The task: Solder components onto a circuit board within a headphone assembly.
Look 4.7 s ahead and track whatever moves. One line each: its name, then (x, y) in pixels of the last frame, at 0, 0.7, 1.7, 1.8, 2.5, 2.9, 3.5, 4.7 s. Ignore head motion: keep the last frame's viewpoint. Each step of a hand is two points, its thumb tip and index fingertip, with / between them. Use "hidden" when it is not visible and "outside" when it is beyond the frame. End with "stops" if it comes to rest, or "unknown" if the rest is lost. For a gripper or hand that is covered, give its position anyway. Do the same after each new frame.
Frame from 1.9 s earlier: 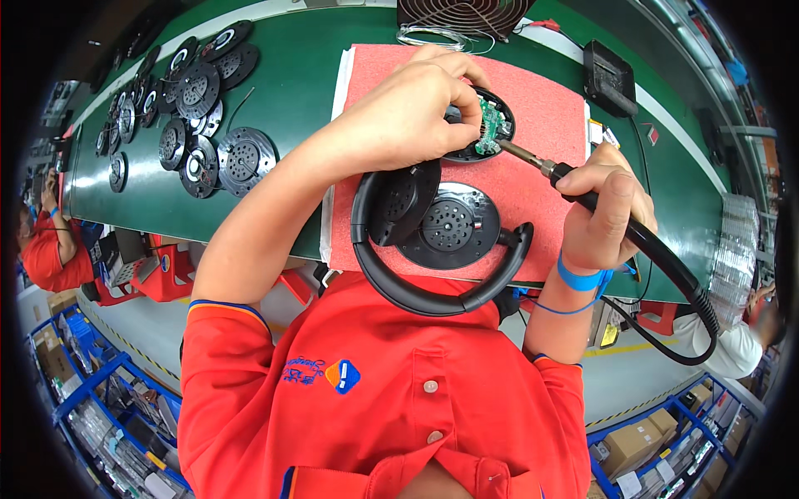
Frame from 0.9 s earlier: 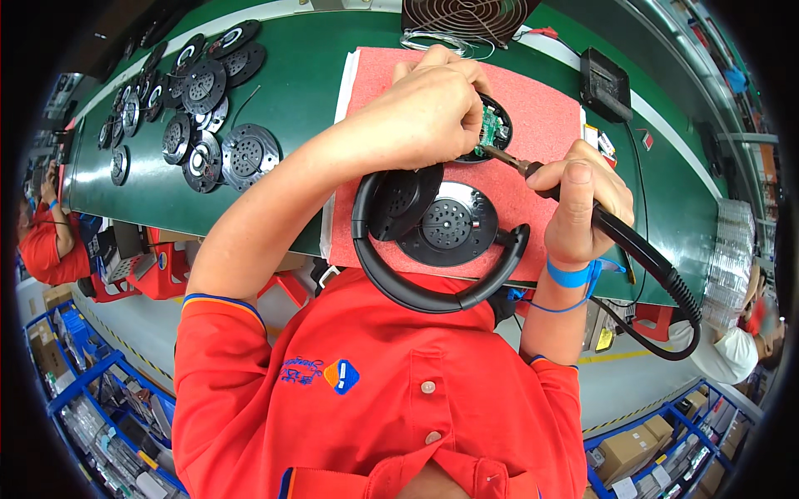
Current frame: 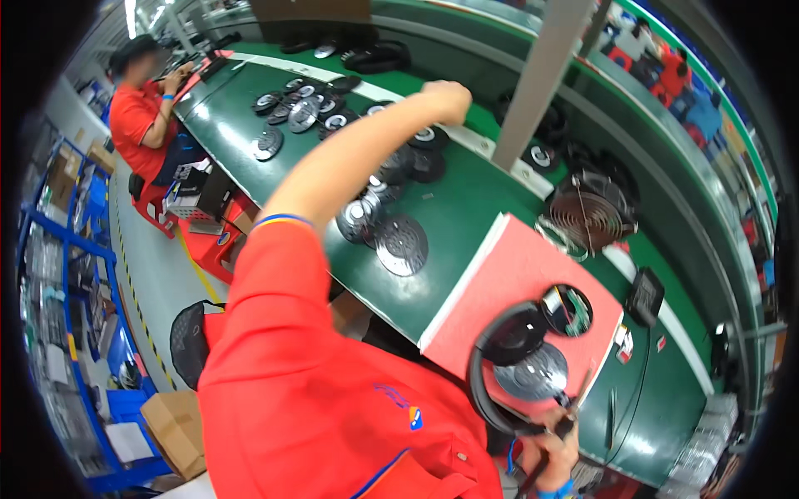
black soldering iron: (559, 433) hidden (592, 380) (591, 375) (572, 345) (575, 325) (598, 360) (594, 332)
black headphone assembly: (527, 358) (669, 237) (675, 306) stops
black headphone assembly: (533, 117) (502, 95) (522, 345) (519, 345) (513, 345) (513, 339) (504, 346) (504, 346)
black perforated speaker disc: (401, 245) (401, 245) (401, 245) (401, 245) (401, 245) (409, 259) hidden hidden
left hand: (450, 117)/(452, 112) (488, 79)/(491, 73) (540, 302)/(543, 286) (543, 304)/(544, 289) (415, 200)/(411, 189) (473, 218)/(473, 209) (562, 324)/(562, 321) (556, 310)/(554, 309)
right hand: (526, 432)/(535, 436) (685, 259)/(689, 256) (565, 376)/(581, 372) (563, 374)/(578, 370) (553, 337)/(556, 332) (554, 325)/(561, 316) (573, 325)/(591, 324) (557, 324)/(580, 315)

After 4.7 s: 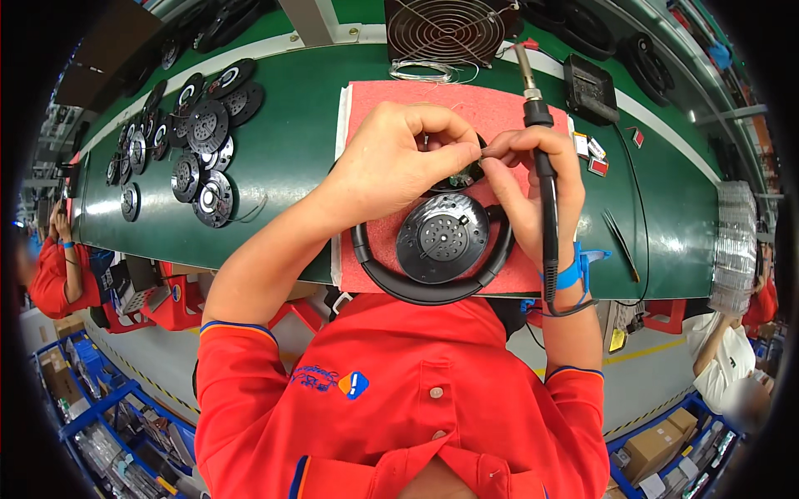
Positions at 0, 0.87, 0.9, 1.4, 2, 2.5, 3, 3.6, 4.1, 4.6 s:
black soldering iron: (543, 156) (593, 152) (594, 153) (556, 207) (539, 204) (536, 204) (537, 204) (543, 207) stops
left hand: (471, 152)/(472, 151) (448, 142)/(449, 137) (450, 141)/(450, 136) (447, 146)/(443, 145) (445, 145)/(444, 143) (446, 142)/(443, 140) (445, 144)/(445, 142) (452, 146)/(449, 143) (452, 149)/(449, 146) (448, 147)/(443, 146)
right hand: (489, 167)/(510, 143) (562, 158)/(562, 128) (576, 168)/(569, 126) (580, 202)/(548, 195) (544, 185)/(525, 199) (544, 181)/(524, 194) (542, 180)/(524, 195) (556, 184)/(533, 199) (547, 182)/(526, 198) unknown

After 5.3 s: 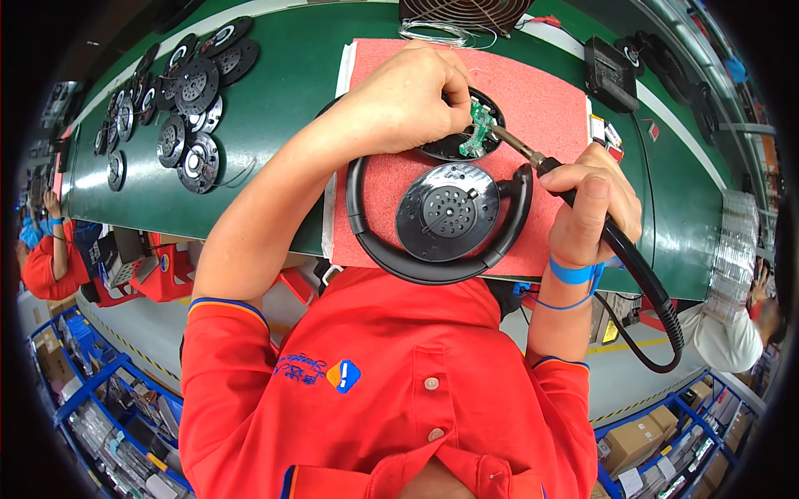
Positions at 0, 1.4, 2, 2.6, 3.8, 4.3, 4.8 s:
black soldering iron: (569, 191) (561, 195) (569, 194) (565, 194) (564, 194) (555, 191) (665, 161)
right hand: (592, 171)/(555, 179) (558, 169)/(542, 184) (590, 175)/(552, 185) (587, 174)/(550, 184) (572, 170)/(548, 183) (567, 167)/(540, 180) (683, 172)/(656, 140)

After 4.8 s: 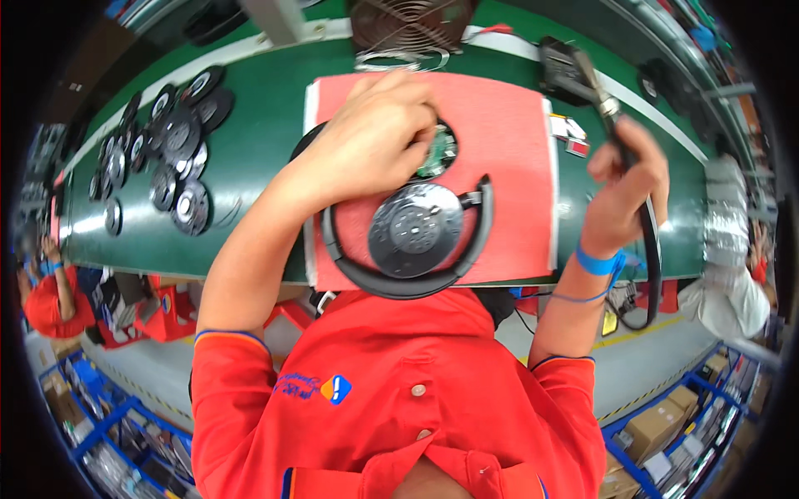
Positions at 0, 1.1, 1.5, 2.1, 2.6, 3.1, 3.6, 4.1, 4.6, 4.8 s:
black soldering iron: (622, 143) (518, 158) (499, 143) (478, 151) (466, 155) (457, 158) (458, 157) (535, 150) (579, 176) (536, 195)
small silver battery with wires: hidden hidden (430, 123) (414, 170) (404, 168) (398, 173) (398, 170) (390, 128) hidden hidden
left hand: (415, 140)/(412, 140) (466, 161)/(477, 144) (410, 130)/(411, 131) (403, 141)/(408, 142) (400, 136)/(403, 137) (398, 139)/(398, 139) (398, 138)/(398, 139) (426, 131)/(423, 126) (408, 151)/(404, 149) (404, 148)/(399, 147)
right hand: (641, 150)/(611, 124) (481, 162)/(498, 147) (444, 147)/(471, 129) (439, 151)/(465, 132) (432, 156)/(456, 140) (428, 161)/(448, 142) (433, 154)/(448, 141) (493, 152)/(498, 135) (639, 229)/(568, 152) (596, 219)/(527, 187)

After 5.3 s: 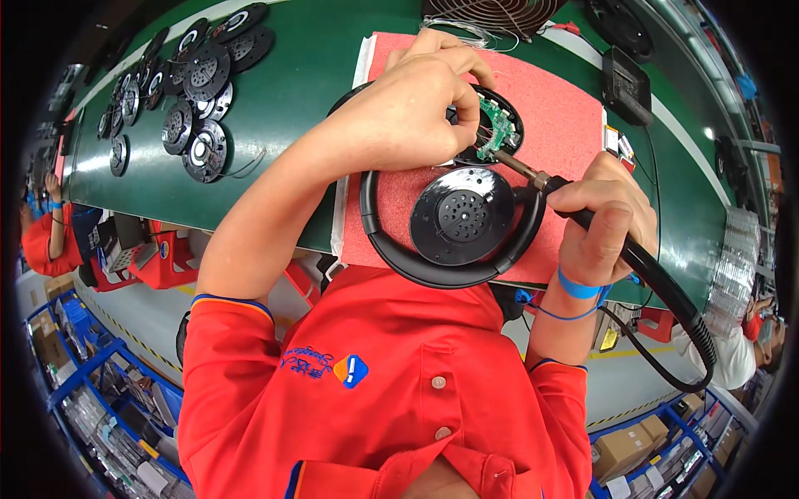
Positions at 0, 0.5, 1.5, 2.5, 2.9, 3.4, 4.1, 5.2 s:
black soldering iron: (578, 207) (570, 204) (574, 205) (580, 205) (577, 205) (572, 203) (571, 206) (553, 294)
right hand: (603, 202)/(564, 197) (581, 184)/(553, 191) (590, 184)/(559, 194) (592, 182)/(562, 191) (588, 182)/(559, 193) (580, 175)/(554, 189) (577, 182)/(551, 192) (501, 319)/(524, 288)

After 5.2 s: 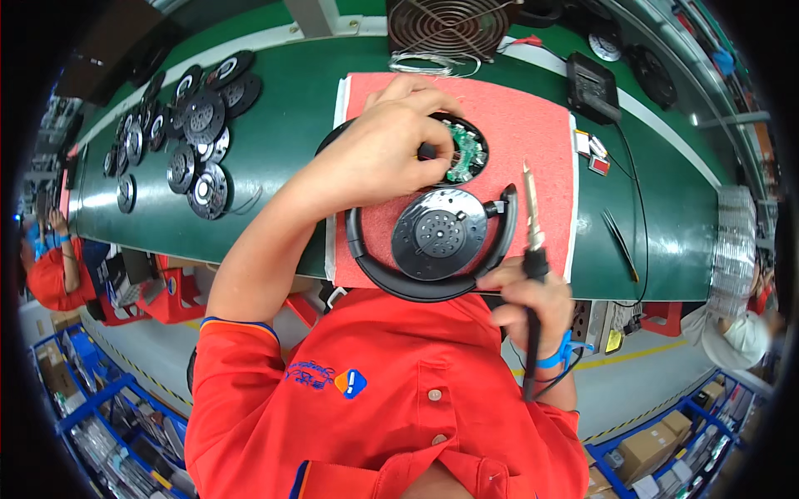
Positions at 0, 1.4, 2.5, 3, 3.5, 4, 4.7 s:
black soldering iron: (534, 293) (689, 109) (628, 188) (632, 184) (566, 171) (630, 183) (634, 243)
black headphone assembly: hidden (683, 78) (462, 195) stops
small red and silver battery: (599, 166) hidden (602, 166) (593, 163) (577, 194) (552, 234) hidden
right hand: (485, 322)/(507, 292) (672, 131)/(679, 112) (609, 182)/(618, 168) (601, 177)/(617, 169) (512, 174)/(542, 153) (591, 165)/(613, 160) (606, 222)/(621, 223)

